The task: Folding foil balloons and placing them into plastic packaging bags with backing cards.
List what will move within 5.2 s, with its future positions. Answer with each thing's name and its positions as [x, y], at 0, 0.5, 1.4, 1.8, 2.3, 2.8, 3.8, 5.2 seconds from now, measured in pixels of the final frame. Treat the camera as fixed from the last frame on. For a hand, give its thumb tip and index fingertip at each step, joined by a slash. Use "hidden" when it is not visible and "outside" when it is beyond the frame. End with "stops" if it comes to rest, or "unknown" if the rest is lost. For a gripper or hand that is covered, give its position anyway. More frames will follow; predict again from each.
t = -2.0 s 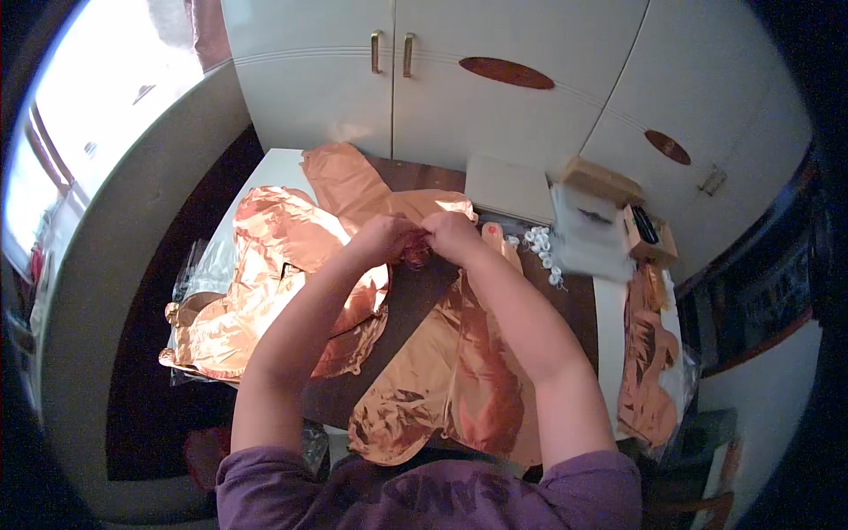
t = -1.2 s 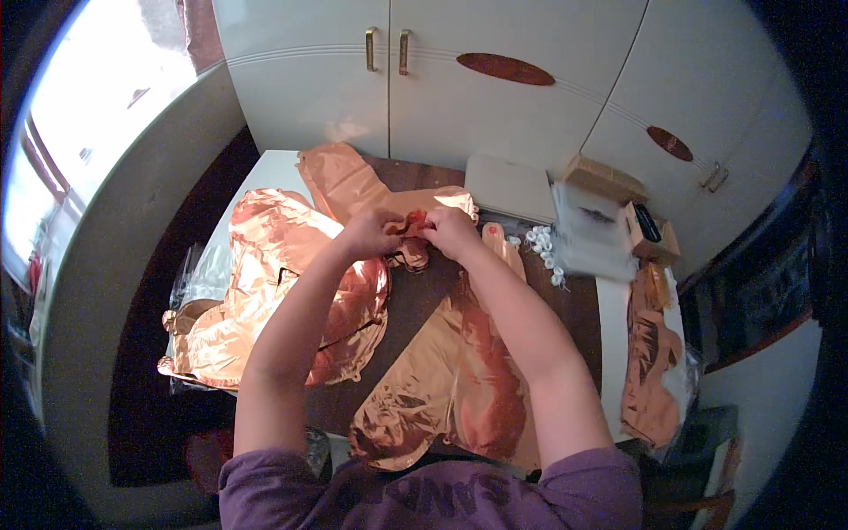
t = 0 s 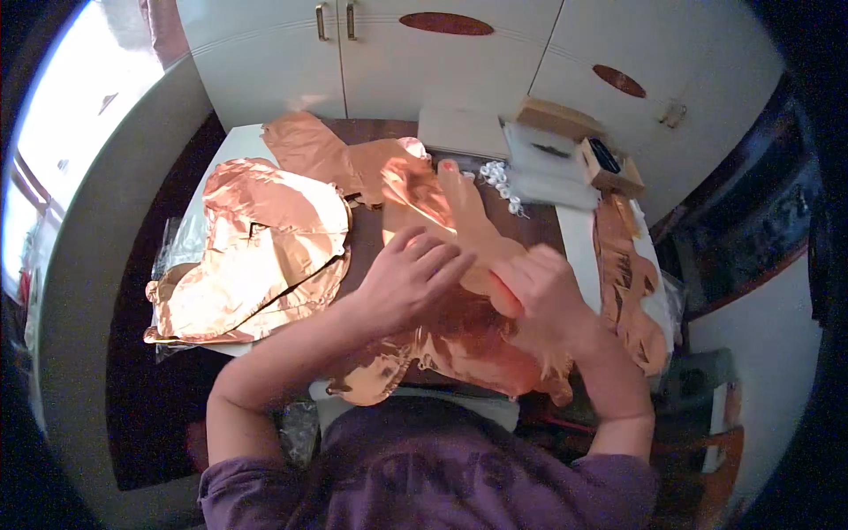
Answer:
small rose-gold foil balloon: [444, 232] [474, 280] [468, 298] [470, 297] [477, 296] [475, 296] [468, 295] [467, 293]
left hand: [448, 289]/[463, 258] [421, 345]/[425, 298] [423, 350]/[434, 309] [434, 339]/[440, 298] [463, 327]/[476, 300] [469, 335]/[486, 312] [464, 343]/[490, 311] [476, 336]/[494, 308]
right hand: [504, 286]/[491, 260] [511, 368]/[514, 349] [520, 382]/[509, 378] [519, 375]/[509, 379] [529, 364]/[517, 374] [532, 363]/[526, 364] [518, 348]/[519, 328] [485, 362]/[498, 316]

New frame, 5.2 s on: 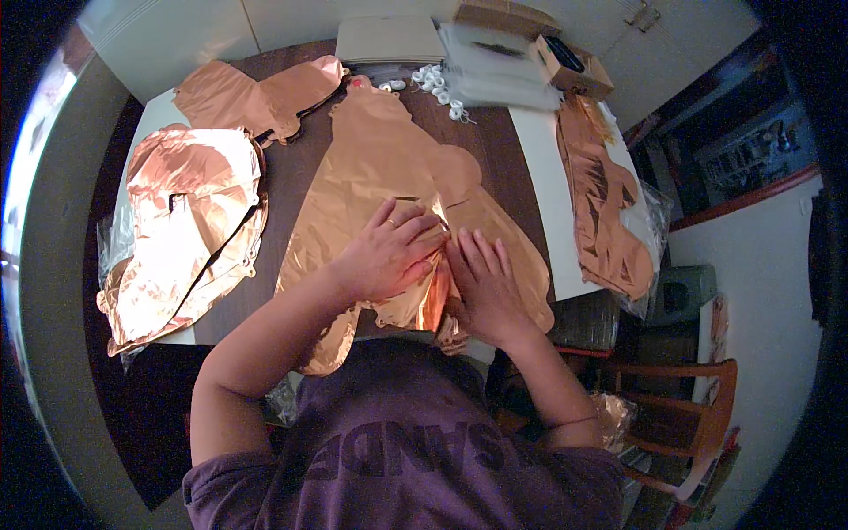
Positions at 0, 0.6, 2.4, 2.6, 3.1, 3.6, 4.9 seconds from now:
small rose-gold foil balloon: [411, 219] [412, 219] [410, 214] [414, 208] [409, 203] [403, 202] [396, 215]
left hand: [428, 268]/[445, 232] [435, 272]/[456, 246] [420, 282]/[420, 233] [419, 280]/[418, 233] [420, 279]/[416, 230] [419, 281]/[415, 233] [403, 289]/[376, 225]
right hand: [444, 296]/[452, 241] [438, 299]/[453, 244] [473, 276]/[483, 239] [478, 182]/[496, 163] [467, 167]/[483, 165] [452, 165]/[450, 145] [423, 211]/[418, 171]

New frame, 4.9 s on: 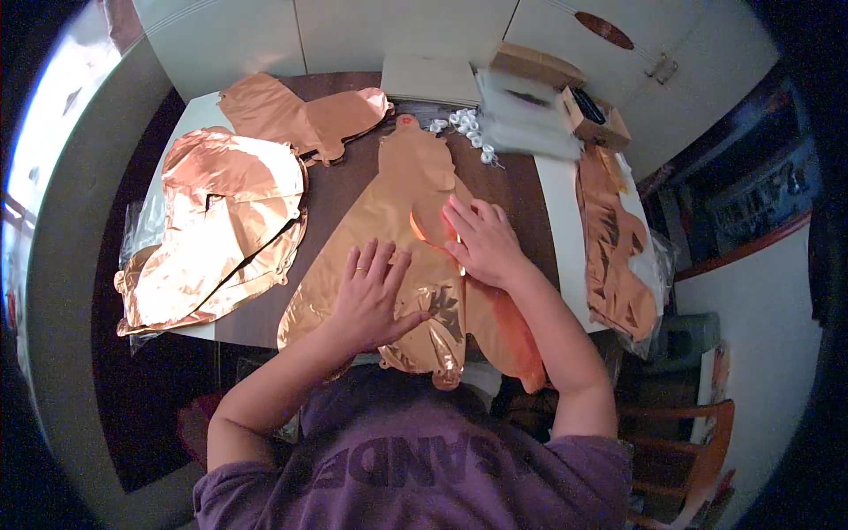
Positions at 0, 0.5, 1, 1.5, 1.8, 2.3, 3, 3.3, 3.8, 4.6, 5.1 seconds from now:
large rose-gold foil balloon: [355, 236] [355, 236] [425, 254] [411, 262] [417, 259] [417, 258] [415, 258] stops
left hand: [424, 314]/[406, 252] [424, 305]/[437, 243] [422, 304]/[435, 248] [423, 313]/[436, 246] [419, 314]/[433, 248] [400, 288]/[415, 233] [401, 295]/[419, 233] [396, 292]/[410, 230] [386, 290]/[389, 228] [440, 248]/[446, 214] [440, 229]/[443, 206]
right hand: [448, 244]/[447, 207] [454, 243]/[453, 207] [519, 318]/[539, 316] [469, 269]/[474, 252] [443, 255]/[457, 214] [445, 235]/[461, 197] [441, 276]/[455, 230] [437, 272]/[452, 226] [433, 276]/[450, 226] [425, 272]/[442, 226] [433, 277]/[444, 231]

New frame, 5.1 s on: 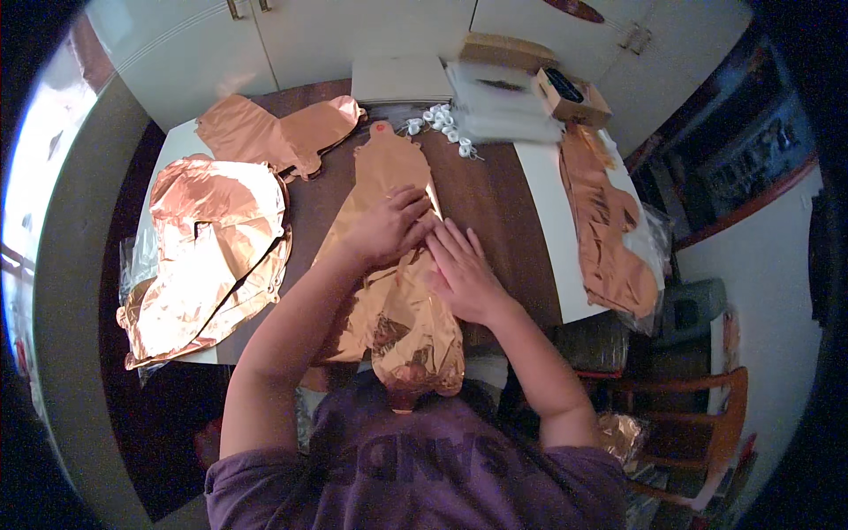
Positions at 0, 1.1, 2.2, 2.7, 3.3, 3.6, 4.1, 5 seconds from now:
large rose-gold foil balloon: [398, 268] [402, 265] [383, 267] [410, 259] [416, 257] [413, 255] [423, 256] [411, 270]
left hand: [427, 230]/[428, 206] [436, 214]/[437, 195] [327, 370]/[332, 367] [404, 324]/[393, 305] [431, 298]/[395, 242] [433, 303]/[408, 247] [438, 302]/[411, 245] [389, 261]/[385, 226]
right hand: [424, 278]/[431, 231] [425, 321]/[433, 266] [430, 310]/[425, 235] [438, 272]/[429, 236] [393, 177]/[418, 142] [366, 175]/[409, 130] [388, 167]/[427, 129] [386, 362]/[384, 322]

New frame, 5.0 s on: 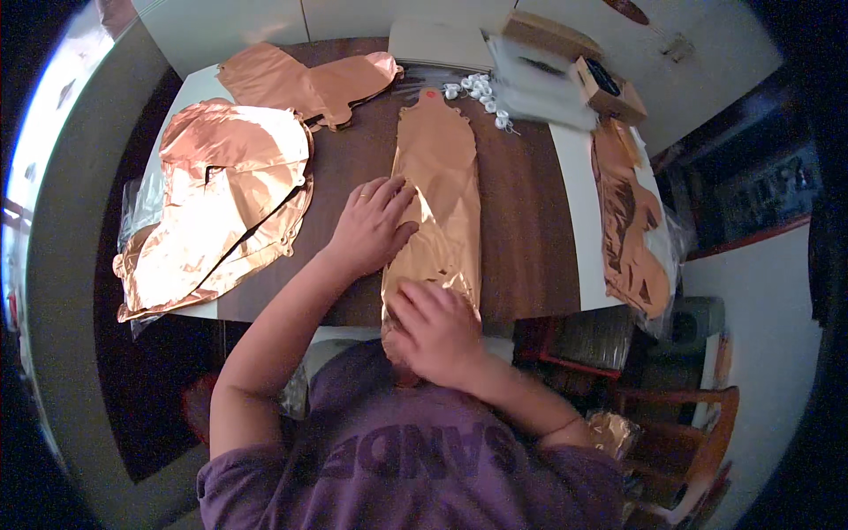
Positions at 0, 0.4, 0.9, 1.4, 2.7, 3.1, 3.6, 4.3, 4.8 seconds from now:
large rose-gold foil balloon: [435, 236] [446, 226] [442, 225] [445, 223] [443, 225] [443, 227] [445, 224] stops
left hand: [411, 225]/[412, 188] [423, 215]/[413, 171] [419, 262]/[415, 206] [416, 256]/[412, 204] [427, 220]/[413, 169] [435, 256]/[411, 195] [439, 261]/[419, 196] [442, 262]/[422, 197] [441, 245]/[416, 184]
right hand: [399, 330]/[401, 288] [471, 248]/[472, 216] [464, 256]/[465, 224] [403, 335]/[405, 296] [481, 256]/[481, 228] [473, 251]/[475, 213] [475, 249]/[476, 212] [411, 338]/[411, 298] [408, 343]/[409, 299]

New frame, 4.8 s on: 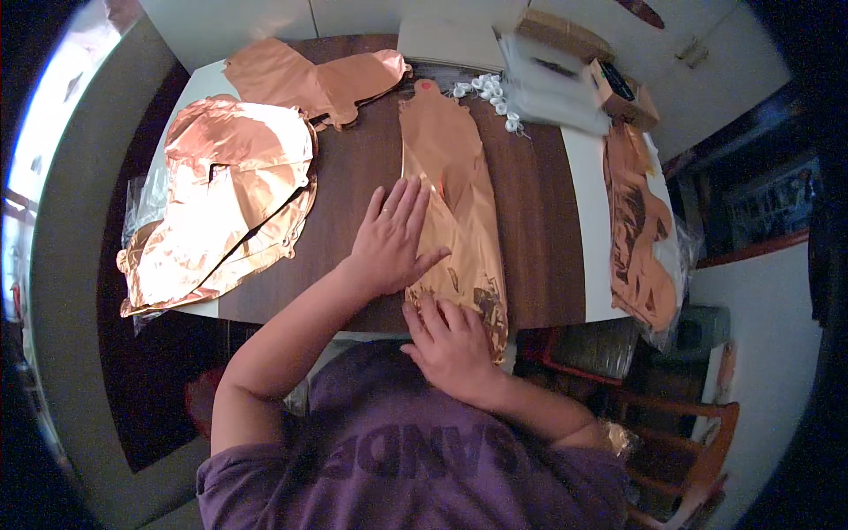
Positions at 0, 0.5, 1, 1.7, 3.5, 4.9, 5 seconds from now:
left hand: [445, 250]/[421, 186] [435, 193]/[414, 139] [450, 251]/[424, 195] [466, 252]/[432, 193] [468, 239]/[434, 178] unknown
right hand: [409, 348]/[410, 304] [407, 348]/[408, 304] [458, 260]/[454, 240] [463, 208]/[477, 164] [469, 216]/[483, 168] [463, 185]/[476, 141] [463, 196]/[475, 149]

